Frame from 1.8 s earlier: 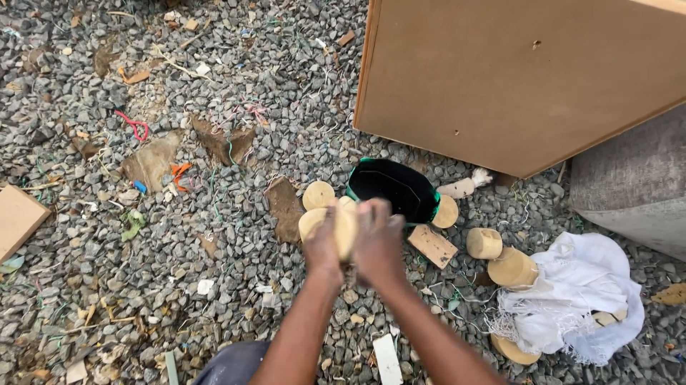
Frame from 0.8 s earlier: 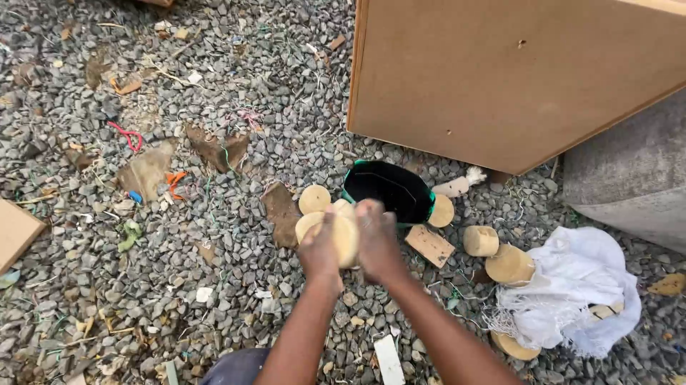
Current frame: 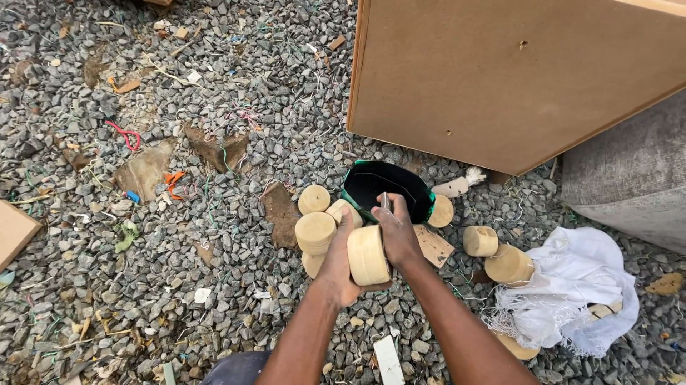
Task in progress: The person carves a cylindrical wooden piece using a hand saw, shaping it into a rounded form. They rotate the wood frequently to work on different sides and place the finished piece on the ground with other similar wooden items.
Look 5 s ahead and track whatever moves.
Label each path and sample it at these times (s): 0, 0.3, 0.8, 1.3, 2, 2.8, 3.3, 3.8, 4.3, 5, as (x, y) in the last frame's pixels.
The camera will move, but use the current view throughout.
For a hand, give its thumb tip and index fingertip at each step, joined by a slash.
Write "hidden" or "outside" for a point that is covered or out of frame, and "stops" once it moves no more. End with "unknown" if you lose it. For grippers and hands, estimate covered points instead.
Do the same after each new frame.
wide round wooden block: (368, 256) (367, 256) (366, 256) (312, 212) (312, 203) (315, 209) stops
small round wooden block: (480, 241) (480, 241) (480, 241) (480, 241) (480, 241) (486, 240) (441, 237) (398, 231) (366, 239) (360, 248)
folded grey sandpaper: (385, 214) (377, 224) (363, 240) (348, 257) (368, 263) (468, 285) (476, 268) (412, 235) (398, 238) (378, 243)
left hand: (347, 211)/(384, 235) (365, 217)/(374, 233) (366, 229)/(371, 226) (311, 205)/(291, 203) (330, 201)/(330, 197) (479, 259)/(460, 247) (410, 215)/(433, 230) (375, 211)/(397, 219) (369, 218)/(364, 217) (361, 223)/(362, 224)
right hand: (376, 207)/(379, 199) (362, 222)/(365, 200) (378, 205)/(362, 199) (323, 230)/(333, 206) (343, 248)/(347, 231) (457, 253)/(469, 235) (446, 256)/(436, 239) (391, 195)/(398, 186) (370, 187)/(352, 210) (365, 206)/(355, 214)

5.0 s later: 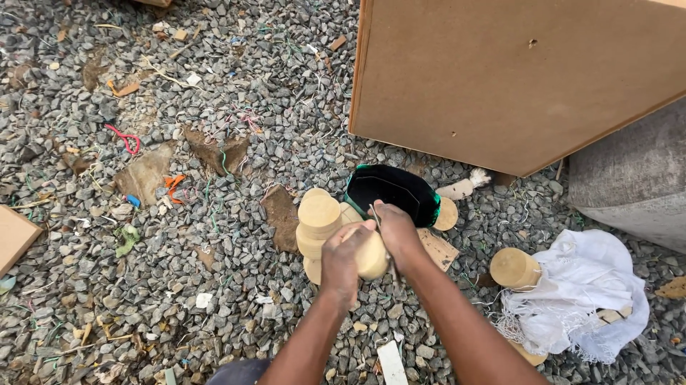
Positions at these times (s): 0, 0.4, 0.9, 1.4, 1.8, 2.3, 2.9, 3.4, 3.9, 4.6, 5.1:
small round wooden block: (368, 252) (356, 238) (372, 251) (364, 249) (361, 247) (357, 243) (343, 217) (348, 205) (316, 207) (320, 222) (330, 228)
folded grey sandpaper: (386, 246) (380, 263) (388, 255) (389, 258) (358, 270) (367, 271) (374, 279) (365, 267) (355, 266) (349, 244) (358, 249)
left hand: (369, 225)/(369, 226) (347, 211)/(353, 213) (366, 220)/(366, 227) (333, 206)/(360, 225) (352, 216)/(349, 229) (358, 224)/(365, 225) (320, 206)/(324, 197) (332, 201)/(330, 202) (280, 212)/(279, 208) (307, 209)/(322, 210) (313, 208)/(324, 216)
right hand: (373, 208)/(362, 216) (369, 204)/(363, 216) (371, 203)/(364, 223) (362, 203)/(364, 223) (321, 229)/(355, 224) (351, 211)/(354, 227) (324, 250)/(346, 226) (335, 230)/(364, 198) (311, 225)/(327, 211) (330, 202)/(364, 191) (339, 210)/(344, 205)

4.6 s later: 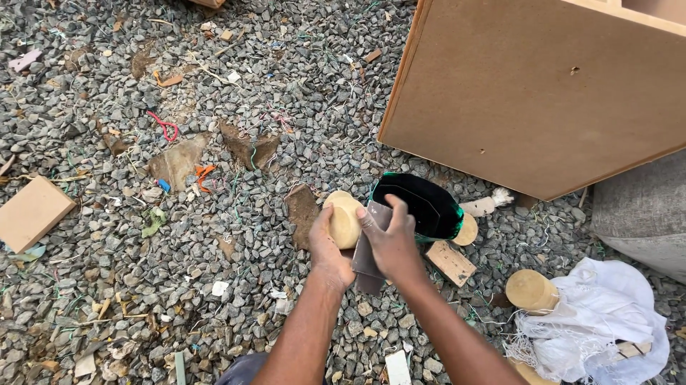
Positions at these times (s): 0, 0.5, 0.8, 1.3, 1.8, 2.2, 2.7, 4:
small round wooden block: (345, 224) (352, 231) (368, 241) (362, 238) (355, 239) (373, 246) (349, 236) (382, 252)
folded grey sandpaper: (370, 249) (379, 254) (398, 251) (393, 253) (386, 255) (398, 256) (379, 266) (406, 268)
left hand: (330, 211)/(343, 214) (336, 211)/(344, 220) (362, 210)/(367, 220) (352, 206)/(355, 219) (306, 219)/(353, 222) (370, 210)/(375, 223) (343, 209)/(341, 219) (379, 224)/(382, 230)
right hand: (356, 206)/(387, 199) (365, 214)/(368, 210) (378, 215)/(381, 210) (372, 218)/(373, 212) (369, 215)/(375, 210) (386, 210)/(389, 207) (363, 230)/(368, 224) (393, 209)/(393, 234)

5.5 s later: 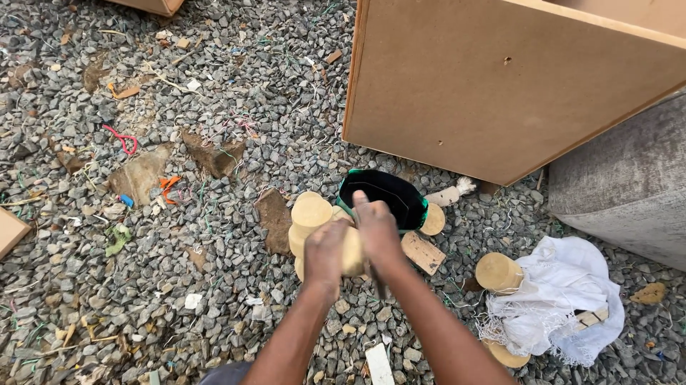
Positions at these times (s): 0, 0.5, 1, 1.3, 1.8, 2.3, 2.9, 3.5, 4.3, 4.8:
small round wooden block: (350, 250) (346, 244) (343, 254) (357, 259) (346, 247) (367, 237) (349, 225) (340, 241) (342, 227) (343, 218)
folded grey sandpaper: (373, 262) (368, 276) (367, 266) (376, 256) (382, 243) (392, 238) (377, 250) (349, 257) (345, 260) (373, 243)
left hand: (347, 216)/(353, 227) (348, 217)/(346, 228) (337, 211)/(350, 235) (357, 230)/(364, 234) (333, 217)/(344, 220) (366, 224)/(374, 228) (353, 214)/(337, 215) (337, 220)/(348, 228) (341, 230)/(355, 220) (330, 212)/(331, 215)
right hand: (350, 191)/(351, 219) (348, 207)/(348, 234) (345, 206)/(355, 220) (354, 197)/(366, 216) (385, 184)/(377, 207) (390, 180)/(381, 200) (359, 184)/(364, 203) (338, 204)/(349, 215) (314, 211)/(342, 211) (361, 183)/(374, 202)

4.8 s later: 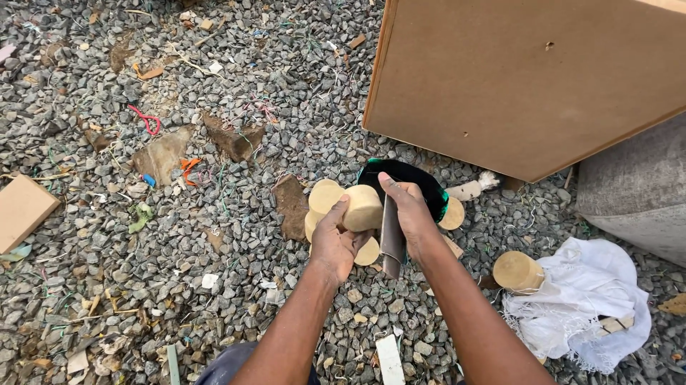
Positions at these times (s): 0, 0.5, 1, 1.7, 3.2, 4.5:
small round wooden block: (361, 209) (373, 235) (322, 202) (334, 197) (328, 193) (328, 193)
folded grey sandpaper: (391, 235) (386, 238) (385, 243) (372, 251) (362, 207) (366, 180)
left hand: (348, 201)/(349, 204) (374, 216)/(381, 215) (295, 185)/(310, 195) (318, 199)/(315, 192) (344, 193)/(345, 193) (333, 186)/(324, 173)
right hand: (383, 173)/(394, 193) (383, 178)/(387, 188) (367, 198)/(357, 208) (350, 200)/(346, 193) (379, 187)/(380, 194) (400, 187)/(395, 180)

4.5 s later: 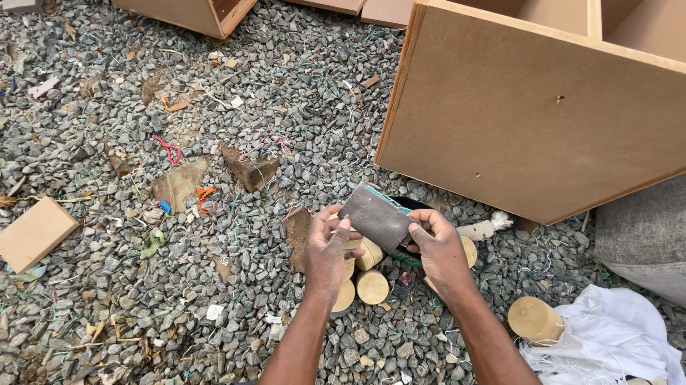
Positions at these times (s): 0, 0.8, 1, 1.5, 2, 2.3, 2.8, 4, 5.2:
tall round wooden block: (535, 321) (535, 321) (535, 321) (535, 321) (535, 321) (535, 321) (535, 321) (500, 295) (371, 250)
folded grey sandpaper: (377, 217) (399, 221) (369, 213) (384, 213) (388, 225) (383, 225) (471, 256) (530, 313) (409, 258)
left hand: (344, 221)/(336, 208) (312, 212)/(305, 213) (334, 220)/(332, 212) (347, 221)/(366, 222) (359, 226)/(362, 212) (356, 227)/(358, 212) (434, 264)/(441, 249) (514, 299)/(487, 296) (355, 221)/(358, 227)
right hand: (412, 225)/(406, 218) (439, 212)/(433, 210) (411, 220)/(406, 215) (413, 217)/(416, 200) (405, 220)/(420, 194) (395, 221)/(403, 202) (462, 240)/(449, 211) (518, 280)/(513, 281) (403, 214)/(399, 208)

